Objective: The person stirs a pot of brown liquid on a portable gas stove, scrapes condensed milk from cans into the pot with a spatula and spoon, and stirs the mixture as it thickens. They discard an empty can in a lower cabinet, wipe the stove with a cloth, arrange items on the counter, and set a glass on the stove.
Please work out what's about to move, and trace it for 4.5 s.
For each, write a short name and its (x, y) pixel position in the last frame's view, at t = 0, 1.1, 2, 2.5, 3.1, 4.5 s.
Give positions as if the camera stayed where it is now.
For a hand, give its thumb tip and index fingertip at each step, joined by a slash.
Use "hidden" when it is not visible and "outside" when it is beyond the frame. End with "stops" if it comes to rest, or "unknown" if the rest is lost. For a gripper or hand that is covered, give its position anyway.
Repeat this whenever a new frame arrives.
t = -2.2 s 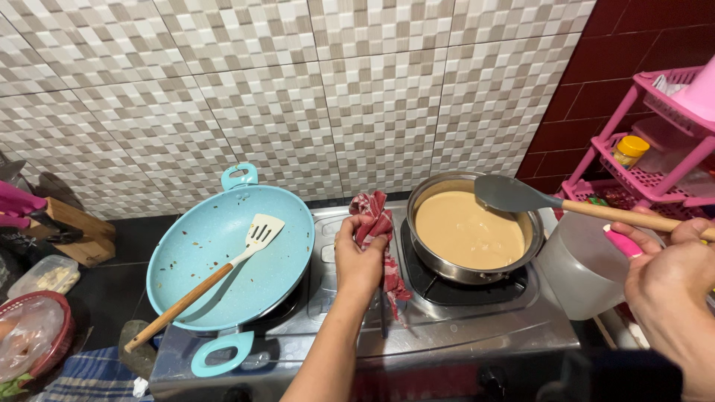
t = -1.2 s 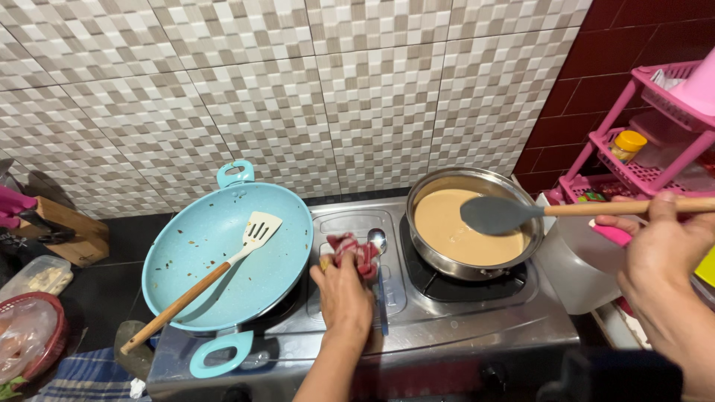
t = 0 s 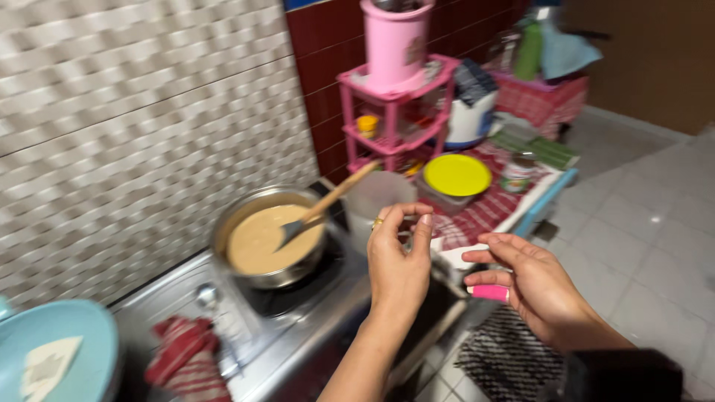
small metal saucepan with black handle: hidden (533, 24) (533, 24) (533, 24) outside (471, 45)
left hand: (428, 217)/(426, 214) (656, 140)/(673, 147) (587, 52)/(570, 46) (561, 42)/(551, 41) (490, 40)/(477, 41) (484, 67)/(468, 57)
right hand: (497, 241)/(481, 242) outside (650, 69)/(636, 76) (585, 34)/(571, 47) (545, 32)/(541, 37) (523, 61)/(510, 81)

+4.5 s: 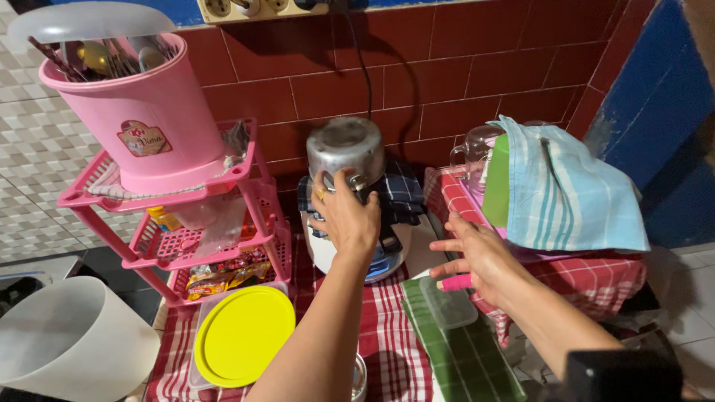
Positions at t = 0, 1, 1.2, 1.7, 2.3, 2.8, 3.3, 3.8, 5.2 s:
light blue striped towel: (564, 192) (564, 192) (558, 184) (712, 175) outside outside (671, 115) (541, 134) hidden
clear drinking glass: hidden hidden hidden (588, 196) (591, 187) (593, 180) (527, 74) (453, 134) outside
left hand: (376, 196)/(349, 172) (508, 201)/(485, 177) (543, 212)/(497, 201) (560, 202)/(531, 207) (597, 200)/(572, 162) (591, 182)/(575, 148) (539, 62)/(466, 57) (446, 128)/(400, 142) outside
right hand: (454, 213)/(448, 228) (629, 220)/(640, 230) (625, 216)/(608, 244) outside outside outside outside (617, 115)/(597, 115) outside

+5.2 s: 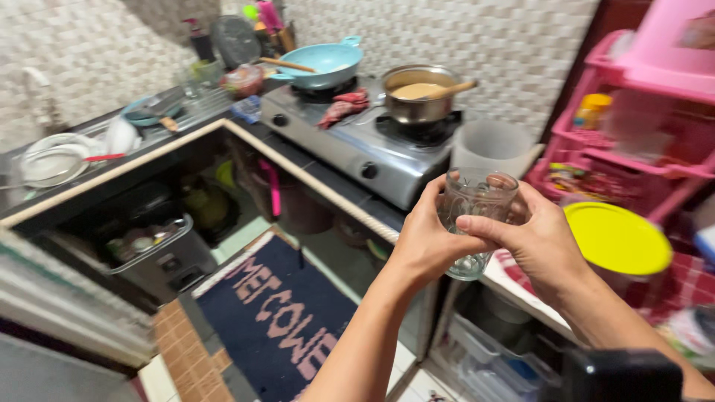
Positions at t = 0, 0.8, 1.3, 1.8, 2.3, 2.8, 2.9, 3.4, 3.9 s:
gray spatula with wooden handle: (447, 90) (447, 90) (462, 69) (452, 38) (452, 63) (428, 45) (430, 44) (444, 42) (468, 55)
clear drinking glass: (475, 218) (352, 147) (351, 108) (356, 79) (359, 78) (368, 81) stops
left hand: (493, 244)/(454, 173) (369, 149)/(325, 120) (370, 105)/(331, 86) (363, 83)/(344, 60) (357, 82)/(352, 58) (366, 85)/(363, 62) stops
right hand: (468, 221)/(475, 181) (454, 107)/(471, 115) (481, 63)/(487, 65) (490, 38)/(500, 34) (484, 64)/(491, 63) (462, 33)/(470, 32) (462, 35)/(468, 34) (472, 36)/(479, 33) (497, 37)/(505, 39)

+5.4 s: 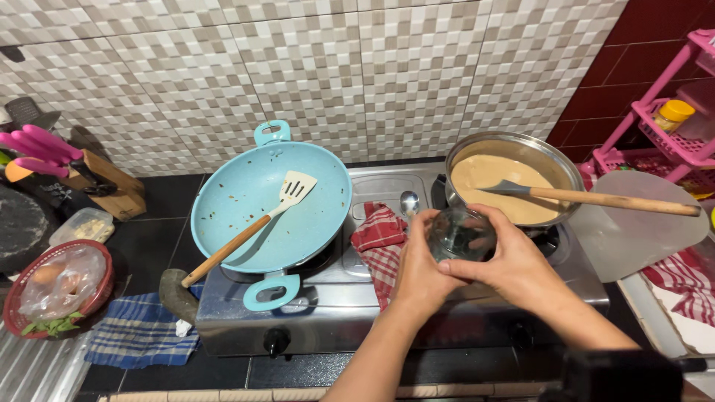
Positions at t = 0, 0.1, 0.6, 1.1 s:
red checkered cloth: (380, 243) (380, 243) (385, 245) (399, 178)
clear drinking glass: (460, 238) (462, 239) (452, 253) (440, 242)
left hand: (478, 270)/(437, 211) (479, 285)/(445, 213) (393, 272)/(401, 224) (407, 177)/(378, 154)
right hand: (446, 271)/(470, 209) (447, 265)/(478, 213) (433, 271)/(473, 221) (424, 257)/(462, 208)

